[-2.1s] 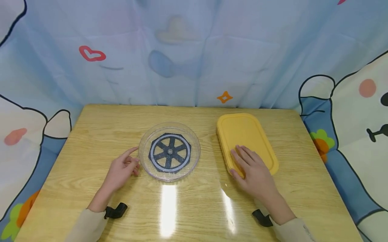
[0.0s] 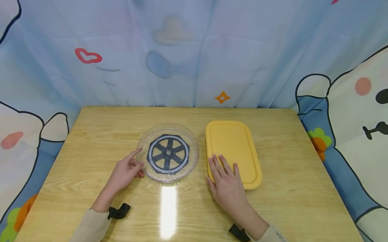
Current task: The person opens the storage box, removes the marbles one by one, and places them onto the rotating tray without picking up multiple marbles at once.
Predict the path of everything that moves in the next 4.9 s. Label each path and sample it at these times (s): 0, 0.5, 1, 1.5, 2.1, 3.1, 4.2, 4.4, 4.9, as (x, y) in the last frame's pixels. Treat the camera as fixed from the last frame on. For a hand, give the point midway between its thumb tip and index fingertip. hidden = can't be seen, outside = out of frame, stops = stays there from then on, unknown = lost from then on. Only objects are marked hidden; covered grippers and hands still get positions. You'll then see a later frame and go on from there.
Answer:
yellow box lid: (233, 154) (236, 152) (260, 135) (286, 145) (286, 153) (278, 155) stops
right hand: (218, 167) (223, 163) (281, 146) (326, 144) (323, 160) (288, 132) (220, 151) (220, 153) (220, 154)

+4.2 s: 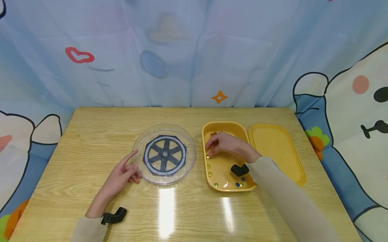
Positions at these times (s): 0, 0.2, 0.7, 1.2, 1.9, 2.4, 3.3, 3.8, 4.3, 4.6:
clear glass marble: (208, 157) (208, 157) (208, 157) (211, 149) (195, 140) (175, 143) (165, 164) hidden hidden hidden
right hand: (217, 151) (218, 154) (217, 155) (220, 148) (205, 139) (185, 143) (179, 145) (198, 131) (217, 125) (218, 130)

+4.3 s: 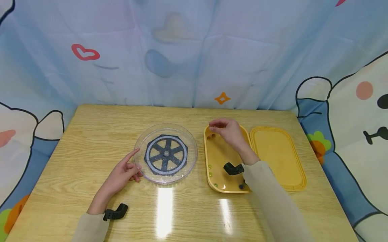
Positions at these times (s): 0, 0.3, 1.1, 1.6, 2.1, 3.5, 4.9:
red glass marble: (213, 136) (213, 136) (212, 137) (214, 138) (216, 131) (181, 145) (148, 173)
right hand: (219, 126) (220, 132) (221, 138) (224, 138) (226, 130) (191, 146) (221, 128)

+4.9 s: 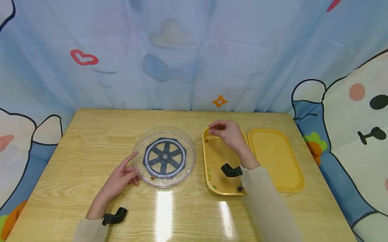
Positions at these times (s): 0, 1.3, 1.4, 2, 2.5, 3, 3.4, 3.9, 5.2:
amber glass marble: (207, 141) (207, 141) (207, 141) (210, 140) (210, 135) (197, 135) (181, 144) (174, 148) (143, 172)
right hand: (219, 130) (216, 140) (216, 140) (219, 139) (220, 134) (207, 136) (192, 144) (186, 148) (218, 146)

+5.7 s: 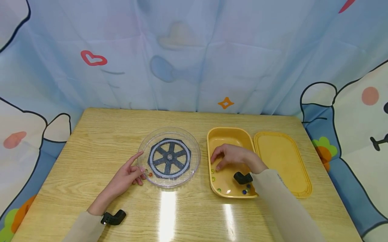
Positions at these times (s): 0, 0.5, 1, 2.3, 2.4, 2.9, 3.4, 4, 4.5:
green glass marble: (213, 171) (213, 172) (214, 168) (189, 150) (188, 150) (182, 169) stops
right hand: (224, 164) (224, 171) (224, 166) (199, 150) (199, 151) (209, 149) (222, 159) (225, 175) (225, 178)

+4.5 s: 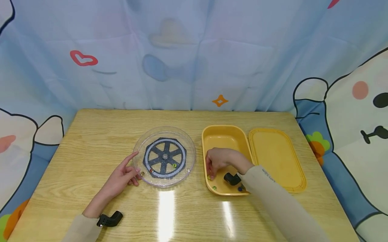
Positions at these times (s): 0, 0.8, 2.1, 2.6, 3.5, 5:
yellow-green glass marble: (210, 177) (209, 165) (178, 150) (167, 153) stops
green glass marble: (215, 188) (215, 188) (215, 188) (215, 188) (215, 188) (214, 177)
right hand: (221, 175) (220, 164) (191, 150) (199, 146) (224, 180) (224, 176)

